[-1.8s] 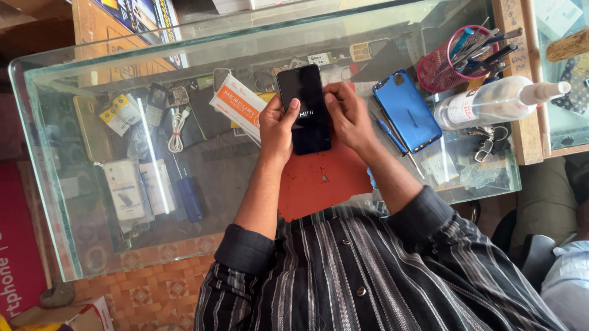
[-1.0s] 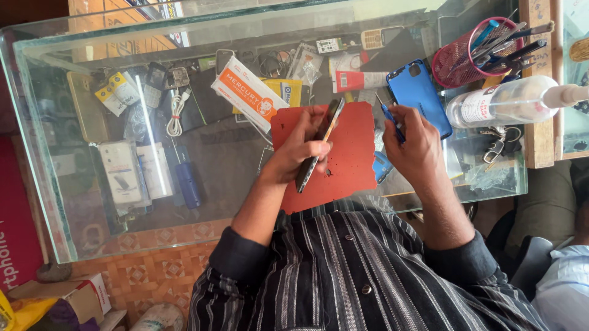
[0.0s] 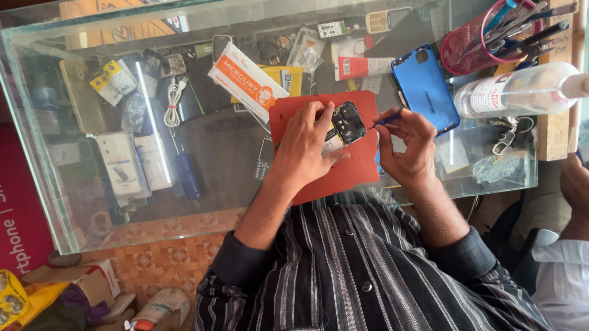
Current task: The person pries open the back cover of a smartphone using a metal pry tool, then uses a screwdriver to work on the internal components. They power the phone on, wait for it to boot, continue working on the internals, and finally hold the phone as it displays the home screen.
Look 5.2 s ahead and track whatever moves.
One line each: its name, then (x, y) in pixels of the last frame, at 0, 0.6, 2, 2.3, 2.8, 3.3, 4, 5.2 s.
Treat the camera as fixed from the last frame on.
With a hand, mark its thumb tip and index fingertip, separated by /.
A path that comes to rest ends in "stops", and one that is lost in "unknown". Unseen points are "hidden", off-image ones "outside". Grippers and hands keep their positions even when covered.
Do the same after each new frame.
blue precision screwdriver: (387, 120) (369, 142) (358, 137) (365, 134) (362, 139) (369, 122) (356, 123) (351, 111)
left hand: (345, 155)/(329, 105) (343, 156)/(332, 107) (342, 154)/(334, 106) (342, 155)/(334, 106) (342, 157)/(335, 108) (342, 155)/(335, 107) (340, 153)/(326, 93) (342, 155)/(326, 90)
right hand: (379, 130)/(404, 114) (364, 147)/(386, 140) (350, 141)/(370, 140) (354, 135)/(382, 131) (356, 138)/(374, 138) (365, 126)/(389, 120) (351, 125)/(369, 117) (346, 118)/(365, 109)

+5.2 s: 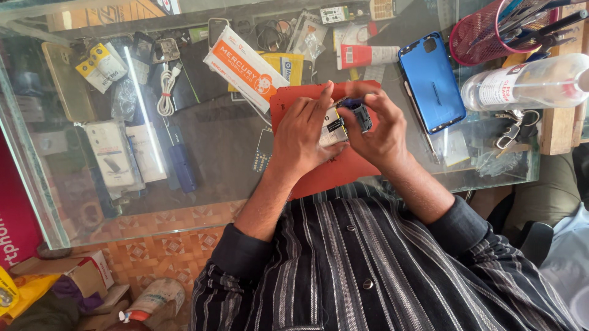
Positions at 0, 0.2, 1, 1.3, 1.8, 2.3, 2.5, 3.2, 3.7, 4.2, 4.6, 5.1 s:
blue precision screwdriver: (354, 102) (352, 100) (385, 86) (383, 90) (370, 83) (389, 99) (388, 102) (380, 103) (382, 102) (374, 108) (364, 108) (393, 117)
left hand: (342, 147)/(328, 80) (341, 145)/(327, 80) (342, 148)/(339, 107) stops
right hand: (348, 108)/(369, 99) (347, 104)/(366, 93) (376, 94)/(405, 81) (370, 93)/(401, 83) (366, 93)/(392, 76) (379, 106)/(411, 92) (380, 110)/(409, 101) (368, 105)/(397, 95) (369, 109)/(399, 97) (363, 110)/(392, 105) (360, 111)/(381, 102) (386, 121)/(415, 115)

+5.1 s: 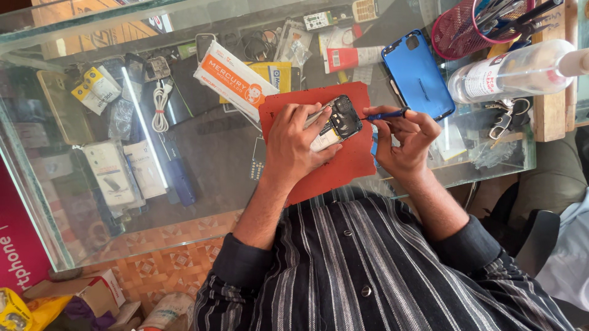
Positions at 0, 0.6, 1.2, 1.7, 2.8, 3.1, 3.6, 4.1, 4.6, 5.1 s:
black smartphone with exposed back: (326, 130) (325, 130) (325, 130) (326, 130) (325, 130) (325, 130) (307, 132) (314, 136) (337, 135) (322, 129)
blue precision screwdriver: (384, 116) (369, 120) (385, 121) (384, 125) (363, 112) (355, 110) (386, 111) (413, 110) (419, 110) (377, 103)
left hand: (336, 148)/(327, 110) (335, 149)/(327, 110) (335, 148)/(327, 109) (335, 148)/(327, 110) (336, 148)/(328, 109) (335, 148)/(325, 100) (319, 126)/(277, 104) (284, 157)/(327, 121) (327, 160)/(348, 114) (328, 153)/(305, 113)
right hand: (379, 120)/(405, 112) (362, 126)/(386, 120) (377, 127)/(405, 119) (371, 128)/(398, 123) (354, 114)/(380, 106) (351, 114)/(368, 102) (375, 118)/(412, 103) (396, 115)/(438, 105) (402, 115)/(448, 106) (370, 110)/(397, 98)

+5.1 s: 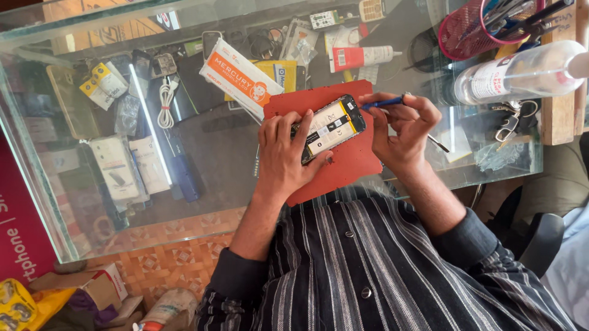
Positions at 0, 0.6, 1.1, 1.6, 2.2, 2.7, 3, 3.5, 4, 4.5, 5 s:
blue precision screwdriver: (382, 103) (370, 93) (380, 102) (372, 110) (382, 105) (369, 122) (375, 116) (394, 116) (382, 130) (371, 136) (389, 127)
right hand: (375, 110)/(403, 98) (362, 104)/(385, 88) (375, 109)/(398, 96) (365, 114)/(387, 109) (374, 115)/(399, 98) (362, 127)/(386, 119) (364, 121)/(389, 109) (383, 127)/(413, 111) (374, 137)/(398, 130) (365, 137)/(388, 132) (381, 134)/(407, 126)

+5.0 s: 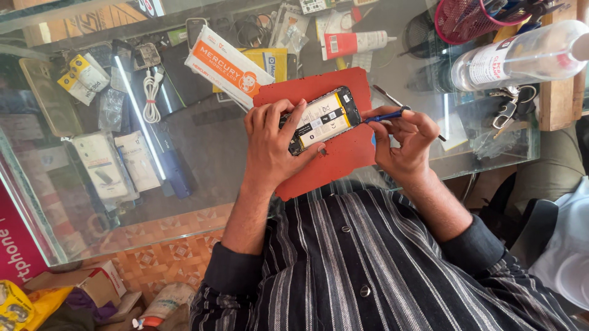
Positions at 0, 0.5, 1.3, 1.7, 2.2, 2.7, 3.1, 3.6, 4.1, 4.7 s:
black smartphone with exposed back: (320, 120) (320, 121) (321, 121) (321, 121) (319, 121) (319, 120) (318, 122) (319, 120) (322, 121) (314, 100)
blue precision screwdriver: (384, 117) (374, 119) (381, 93) (372, 97) (359, 96) (367, 92) (404, 103) (384, 99) (402, 102) (402, 102)
left hand: (322, 146)/(303, 103) (323, 146)/(303, 104) (323, 146)/(304, 104) (323, 145)/(304, 104) (324, 145)/(304, 102) (323, 144)/(302, 102) (321, 145)/(300, 105) (319, 146)/(301, 105) (318, 141)/(306, 108) (229, 90)/(286, 81)
right hand: (375, 124)/(402, 115) (366, 126)/(392, 117) (375, 102)/(402, 85) (361, 100)/(388, 91) (352, 97)/(370, 87) (359, 95)/(383, 80) (404, 111)/(408, 80) (386, 110)/(387, 95) (348, 142)/(343, 106) (346, 115)/(341, 107)

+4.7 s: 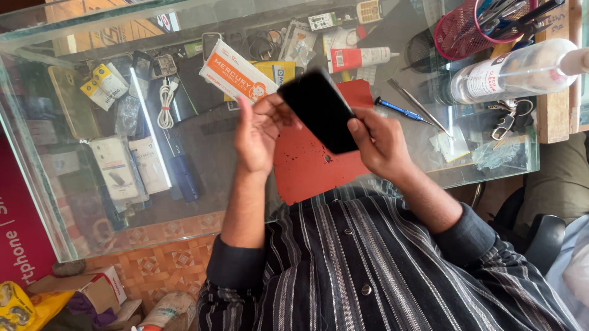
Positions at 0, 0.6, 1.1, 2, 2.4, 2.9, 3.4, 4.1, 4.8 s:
black smartphone with exposed back: (320, 110) (319, 129) (321, 132) (323, 123) (331, 123) stops
left hand: (240, 98)/(294, 92) (321, 101)/(312, 99) (326, 104)/(316, 101) (282, 95)/(308, 93) (285, 103)/(321, 92) (288, 102)/(317, 85) (291, 102)/(321, 86) (293, 102)/(320, 88) (304, 106)/(326, 86)
right hand: (351, 125)/(346, 118) (344, 125)/(341, 129) (342, 128)/(346, 132) (350, 122)/(347, 119) (342, 132)/(356, 123) (368, 117)/(361, 124) (348, 132)/(357, 88) (367, 139)/(362, 125) (364, 128)/(364, 94)

